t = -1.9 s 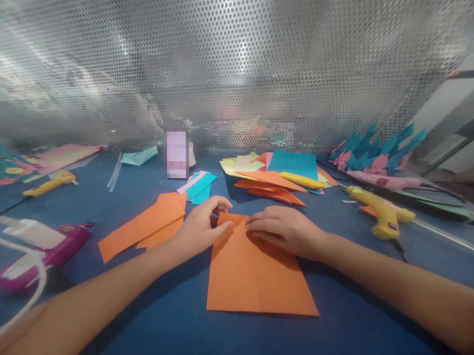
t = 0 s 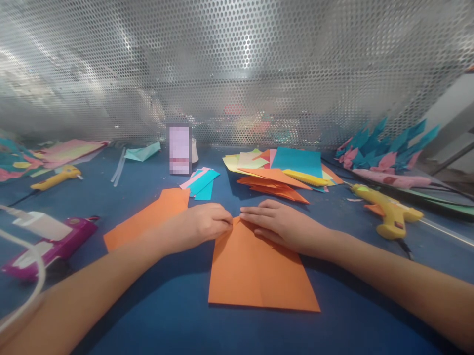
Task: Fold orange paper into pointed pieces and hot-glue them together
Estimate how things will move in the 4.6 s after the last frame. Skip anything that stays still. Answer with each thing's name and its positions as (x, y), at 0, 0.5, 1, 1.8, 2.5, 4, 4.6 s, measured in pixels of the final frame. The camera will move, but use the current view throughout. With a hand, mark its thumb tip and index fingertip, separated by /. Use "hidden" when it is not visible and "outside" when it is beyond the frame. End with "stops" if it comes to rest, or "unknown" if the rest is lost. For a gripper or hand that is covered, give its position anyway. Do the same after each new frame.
left hand: (226, 227)/(231, 236) (227, 230)/(229, 237) (227, 229)/(232, 236) (227, 231)/(232, 236) (228, 233)/(221, 238) (241, 232)/(239, 241) (234, 239)/(231, 245)
right hand: (253, 229)/(240, 218) (253, 230)/(239, 219) (252, 229)/(240, 219) (253, 228)/(244, 213) (253, 228)/(245, 217) (255, 227)/(248, 221) (255, 228)/(247, 211)

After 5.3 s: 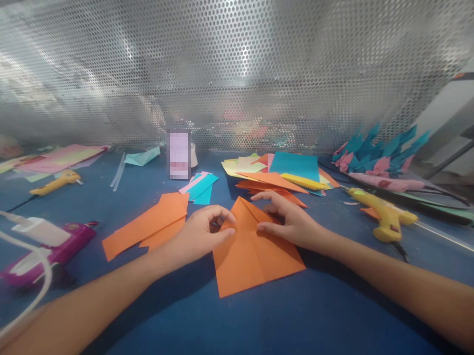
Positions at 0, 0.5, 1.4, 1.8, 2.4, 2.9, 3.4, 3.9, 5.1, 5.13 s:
orange paper sheet: (254, 249) (253, 255) (244, 210) (247, 221) (247, 224) (249, 234) (249, 236) (249, 235) (248, 242) (247, 242)
left hand: (232, 229)/(232, 225) (233, 247)/(248, 224) (237, 228)/(225, 194) (223, 210)/(222, 203) (235, 221)/(229, 212) (232, 237)/(241, 233) (236, 258)/(274, 252) (234, 257)/(270, 255) (239, 251)/(251, 224) (238, 251)/(250, 222)
right hand: (257, 225)/(252, 202) (257, 223)/(255, 207) (260, 211)/(266, 192) (263, 210)/(264, 196) (266, 206)/(273, 177) (264, 211)/(266, 185) (264, 214)/(263, 186) (264, 212)/(266, 187) (256, 230)/(249, 228) (256, 230)/(249, 228)

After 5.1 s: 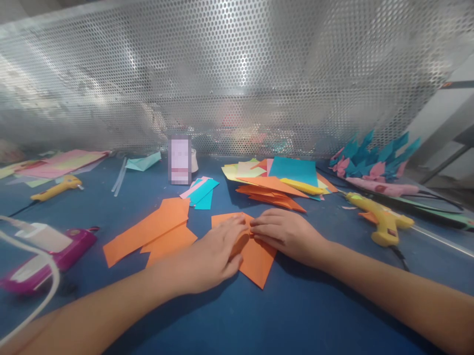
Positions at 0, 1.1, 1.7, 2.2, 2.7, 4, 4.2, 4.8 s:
left hand: (239, 256)/(250, 227) (238, 254)/(249, 225) (238, 254)/(249, 226) (238, 255)/(250, 225) (239, 254)/(250, 224) (237, 255)/(247, 242) (236, 254)/(248, 241) (235, 254)/(249, 237)
right hand: (256, 234)/(249, 233) (257, 243)/(245, 237) (258, 245)/(245, 237) (257, 245)/(246, 236) (257, 245)/(245, 237) (268, 230)/(273, 239) (270, 228)/(280, 239) (266, 229)/(267, 236)

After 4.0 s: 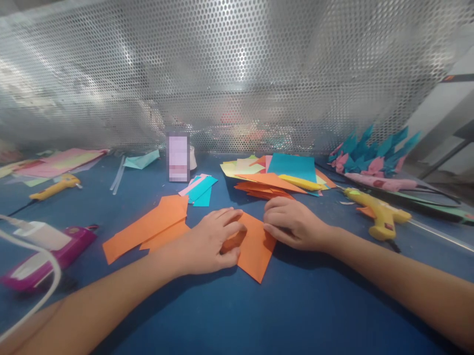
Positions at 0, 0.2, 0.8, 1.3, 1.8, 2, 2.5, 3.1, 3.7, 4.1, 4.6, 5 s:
left hand: (235, 250)/(246, 237) (234, 249)/(246, 236) (234, 250)/(247, 232) (238, 239)/(232, 211) (231, 229)/(223, 212) (230, 227)/(222, 218) (231, 225)/(219, 215) (228, 224)/(228, 206) (233, 226)/(238, 207) (233, 226)/(235, 201) (223, 214)/(226, 199) (234, 218)/(227, 220)
right hand: (265, 226)/(271, 234) (268, 223)/(278, 234) (264, 224)/(265, 231) (260, 233)/(241, 231) (262, 233)/(243, 233) (262, 234)/(243, 234) (265, 240)/(246, 237) (266, 241)/(246, 238) (263, 239)/(243, 234) (257, 223)/(244, 208) (260, 222)/(250, 212) (257, 223)/(249, 229)

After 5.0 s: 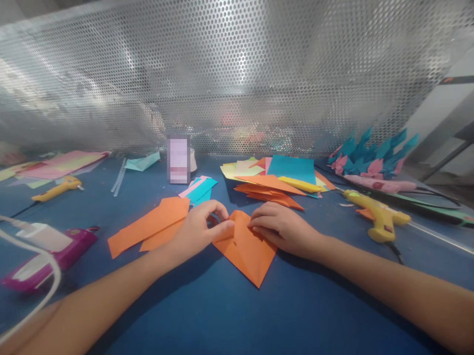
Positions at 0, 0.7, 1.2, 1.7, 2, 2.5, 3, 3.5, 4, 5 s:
left hand: (233, 220)/(226, 221) (238, 237)/(237, 241) (241, 242)/(242, 246) (245, 246)/(247, 246) (245, 246)/(248, 247) (245, 245)/(250, 246) (241, 244)/(248, 248) (242, 247)/(246, 247) (242, 252)/(246, 245) (222, 247)/(233, 241)
right hand: (255, 225)/(248, 231) (257, 243)/(247, 238) (257, 242)/(246, 240) (256, 241)/(243, 236) (257, 241)/(243, 236) (257, 243)/(244, 236) (256, 240)/(248, 238) stops

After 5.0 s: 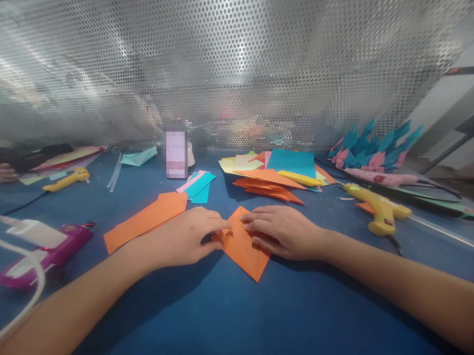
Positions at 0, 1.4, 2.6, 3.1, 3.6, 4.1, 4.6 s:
left hand: (220, 242)/(231, 236) (238, 236)/(243, 234) (243, 239)/(241, 231) (243, 240)/(244, 226) (245, 241)/(250, 214) stops
right hand: (254, 238)/(248, 235) (255, 217)/(254, 219) (264, 218)/(253, 218) (264, 218)/(253, 219) (264, 215)/(254, 220) (265, 215)/(257, 221) (270, 218)/(269, 227)

